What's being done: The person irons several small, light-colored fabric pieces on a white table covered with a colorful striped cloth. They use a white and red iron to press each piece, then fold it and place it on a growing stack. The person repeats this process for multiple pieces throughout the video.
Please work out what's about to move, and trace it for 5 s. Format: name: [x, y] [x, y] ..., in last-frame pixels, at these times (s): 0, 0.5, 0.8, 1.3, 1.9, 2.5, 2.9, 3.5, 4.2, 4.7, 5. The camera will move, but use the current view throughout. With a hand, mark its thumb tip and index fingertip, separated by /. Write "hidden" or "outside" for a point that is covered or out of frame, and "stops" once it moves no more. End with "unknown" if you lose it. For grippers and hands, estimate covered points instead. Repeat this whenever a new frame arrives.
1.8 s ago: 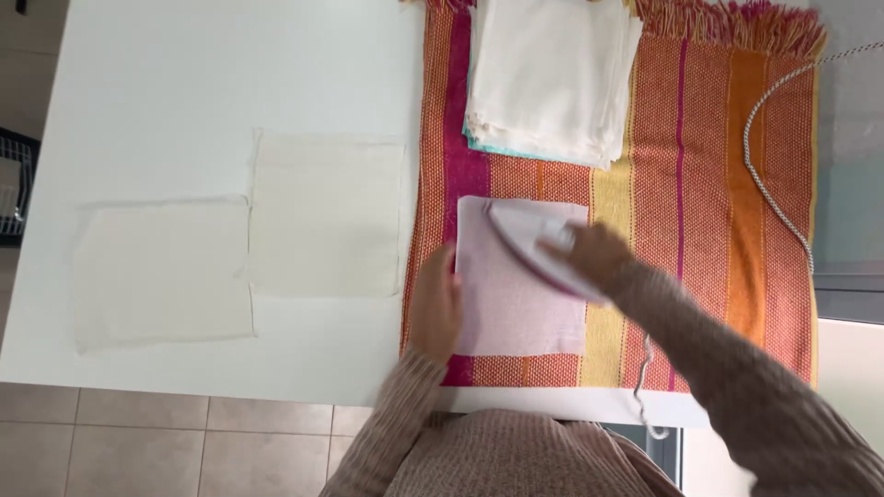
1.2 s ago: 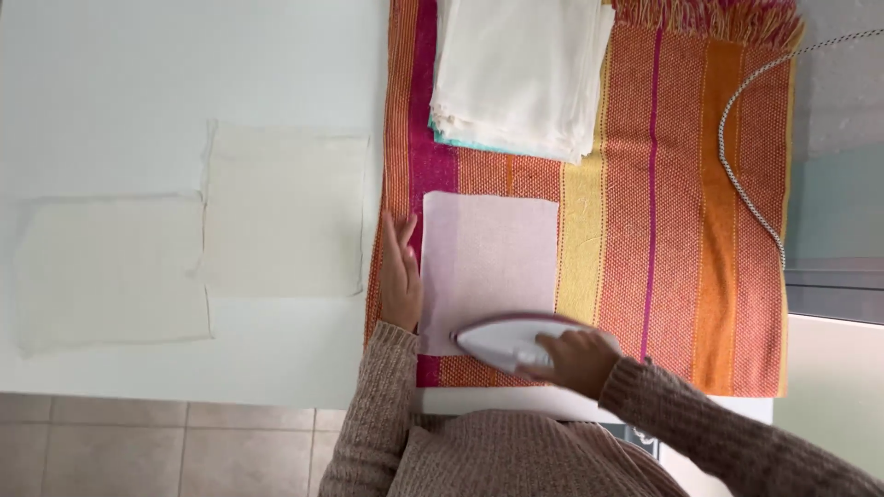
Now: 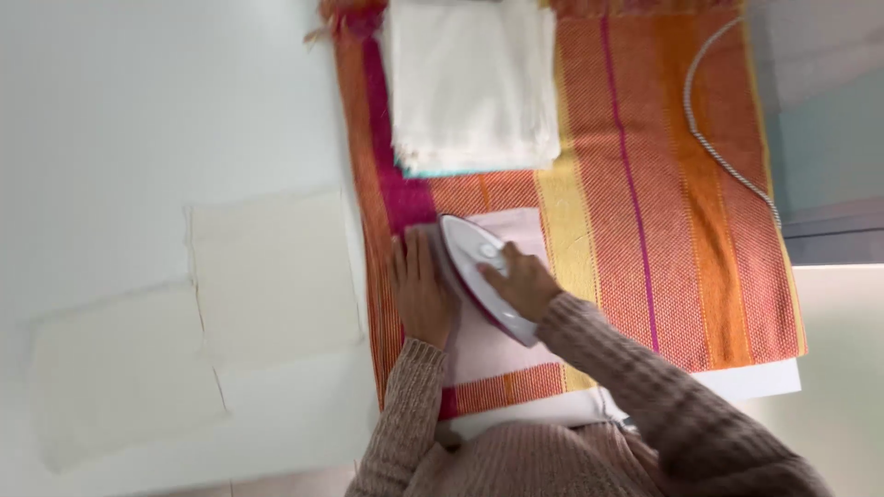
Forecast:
white and red iron: [489, 279] [593, 265] [662, 252] [674, 239] [674, 239] [674, 239] [674, 239] [674, 239] [674, 239] [651, 234] [606, 214]
thin white fabric square: [483, 301] [483, 301] [497, 298] [502, 289] stops
left hand: [436, 264]/[426, 232] [439, 258]/[417, 230] [435, 249]/[422, 232] [440, 240]/[427, 228] [427, 223]/[418, 214] [420, 225]/[417, 218] [413, 233]/[419, 225] [401, 243]/[417, 226] [542, 253]/[535, 213] [544, 249]/[533, 211] [538, 255]/[534, 214]
right hand: [473, 271]/[500, 262] [588, 239]/[608, 239] [661, 227]/[692, 208] [517, 226]/[522, 207] [529, 221]/[534, 210] [529, 209]/[534, 204] [537, 212]/[538, 207] [550, 213]/[540, 208] [560, 216]/[558, 202] [657, 230]/[666, 218] [606, 222]/[612, 194]

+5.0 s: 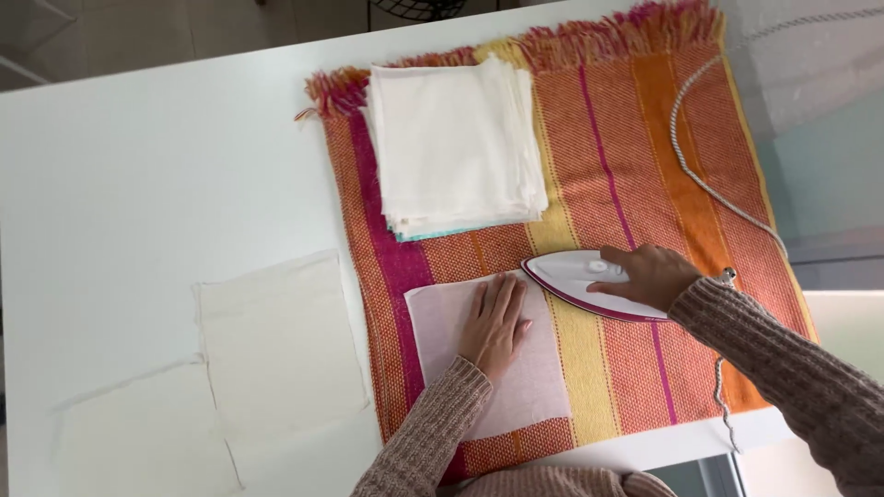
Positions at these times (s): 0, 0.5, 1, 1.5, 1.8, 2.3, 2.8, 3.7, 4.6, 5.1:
white and red iron: [597, 284] [567, 277] [536, 281] [501, 279] [475, 286] [455, 292] [452, 294] [442, 303] [561, 298] [552, 306]
left hand: [529, 323]/[524, 282] [455, 288]/[452, 275] [413, 294]/[415, 290] [403, 296]/[410, 290] [383, 303]/[390, 293] [368, 315]/[370, 291] [371, 320]/[371, 294] [368, 319]/[361, 293] [450, 321]/[423, 285] [448, 323]/[417, 288]
right hand: [598, 292]/[605, 261] [569, 290]/[574, 261] [534, 292]/[544, 268] [496, 289]/[507, 267] [466, 296]/[476, 269] [440, 294]/[448, 265] [476, 296]/[448, 254] [425, 296]/[454, 271] [548, 283]/[575, 274] [535, 296]/[560, 286]

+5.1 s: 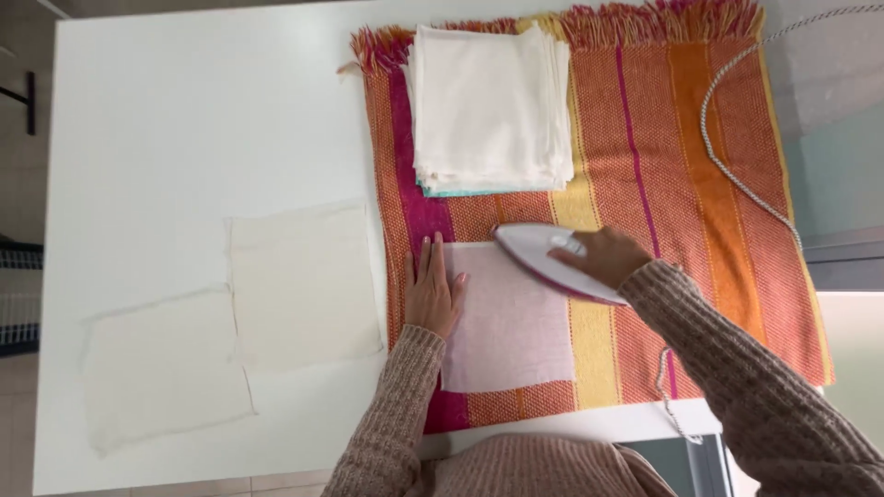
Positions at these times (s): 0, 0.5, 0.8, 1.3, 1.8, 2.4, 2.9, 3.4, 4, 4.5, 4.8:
white and red iron: [564, 264] [485, 262] [566, 255] [649, 280] [691, 311] [691, 311] [691, 311] [691, 311] [681, 317] [695, 410] [681, 413]
thin white fabric square: [506, 315] [506, 315] [506, 315] [506, 315] [510, 328] [512, 335] [507, 329] [505, 328] [514, 328] [527, 317] [525, 321]
left hand: [462, 272]/[437, 235] [405, 267]/[377, 242] [449, 250]/[430, 222] [490, 274]/[488, 240] [462, 386]/[438, 355] [457, 384]/[448, 366] [559, 408]/[562, 399] [563, 401]/[569, 398] [567, 399]/[580, 396] [576, 395]/[587, 395] [572, 394]/[579, 385]
right hand: [549, 254]/[572, 250] [469, 251]/[500, 239] [551, 245]/[582, 241] [651, 268]/[685, 250] [576, 401]/[568, 398] [575, 407]/[570, 408] [577, 402]/[576, 397] [576, 392]/[577, 387] [675, 305]/[683, 304] [676, 430]/[689, 406] [662, 432]/[678, 408]

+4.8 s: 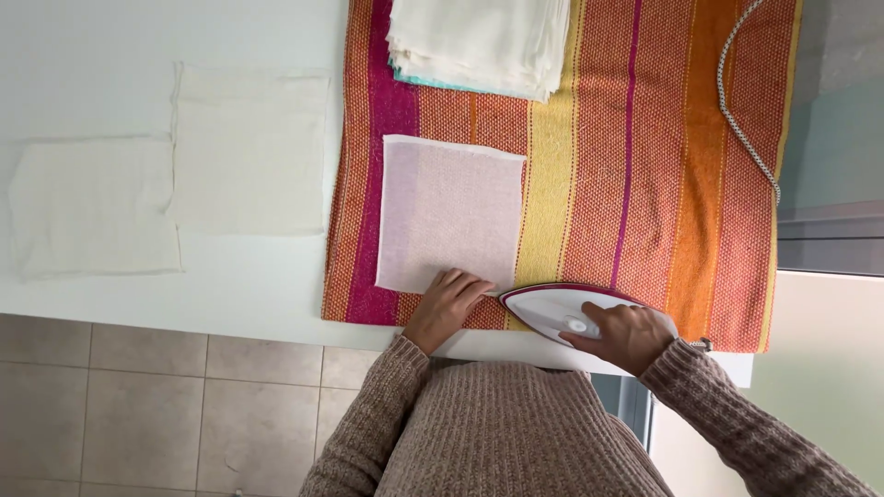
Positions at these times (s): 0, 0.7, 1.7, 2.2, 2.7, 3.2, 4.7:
white and red iron: [584, 318] [541, 317] [512, 305] [480, 299] [431, 296] [412, 294] [357, 288]
thin white fabric square: [450, 215] [438, 219] [421, 214] stops
left hand: [486, 293]/[493, 284] [379, 287]/[376, 285] [349, 279]/[346, 277] [353, 280]/[349, 278] [352, 278]/[347, 278] [317, 279]/[319, 278] [296, 301]/[298, 299]
right hand: [569, 339]/[592, 319] [533, 337]/[555, 319] [515, 324]/[535, 301] [482, 321]/[500, 294] [431, 317]/[452, 292] [408, 313]/[431, 291] [367, 295]/[394, 274]

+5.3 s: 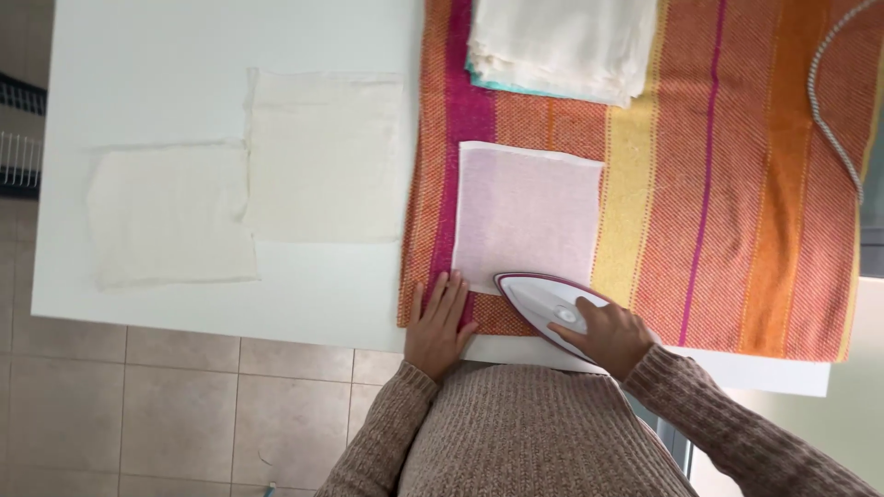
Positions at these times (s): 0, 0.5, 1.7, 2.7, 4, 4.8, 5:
white and red iron: [564, 316] [631, 331] [711, 265] stops
thin white fabric square: [526, 222] [526, 222] [521, 193] outside outside stops
thin white fabric square: [326, 157] [326, 157] [326, 157] [326, 157] [277, 131] [568, 197] [587, 153]
left hand: [477, 318]/[467, 280] [477, 309]/[472, 277] [458, 237]/[452, 234] outside [342, 123]/[345, 125] [504, 109]/[512, 104] [506, 155]/[515, 154]
right hand: [553, 322]/[578, 308] [613, 338]/[641, 332] [522, 95]/[517, 86] outside [544, 246]/[547, 203] [727, 174]/[738, 160] [726, 206]/[737, 198]

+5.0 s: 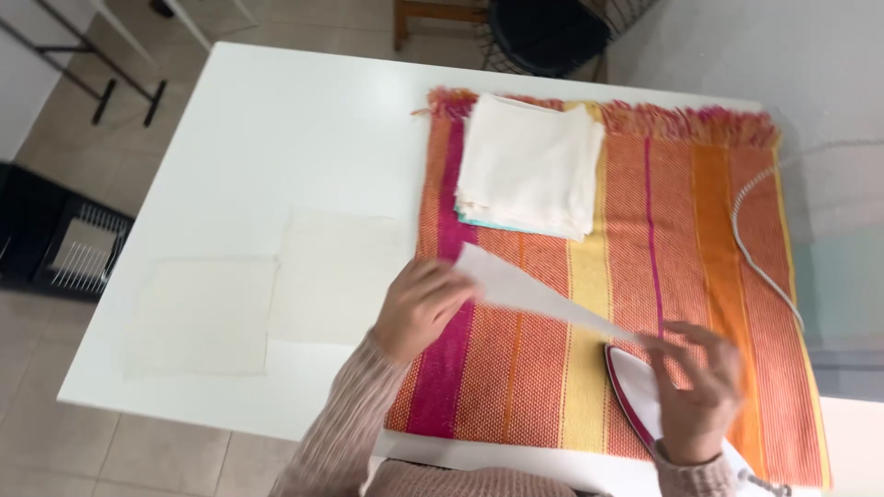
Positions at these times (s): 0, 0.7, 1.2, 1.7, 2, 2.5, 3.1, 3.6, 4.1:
white and red iron: [649, 405] [649, 405] [650, 405] [472, 294] [450, 369] [463, 306] [530, 377] [527, 373] [605, 362]
thin white fabric square: [539, 294] [509, 340] [504, 349] stops
left hand: [473, 289]/[478, 289] [449, 395]/[457, 396] [417, 407]/[416, 419] [413, 449]/[411, 456] [388, 438]/[386, 449] [384, 435]/[384, 448] [474, 351]/[474, 319] [466, 348]/[449, 315] [471, 358]/[445, 320]
right hand: [643, 346]/[647, 340] [586, 410]/[583, 407] [658, 408]/[677, 427] [493, 292]/[504, 282] [476, 385]/[497, 377] [477, 300]/[498, 297] [521, 381]/[534, 393] [497, 371]/[519, 373] [570, 343]/[579, 350]

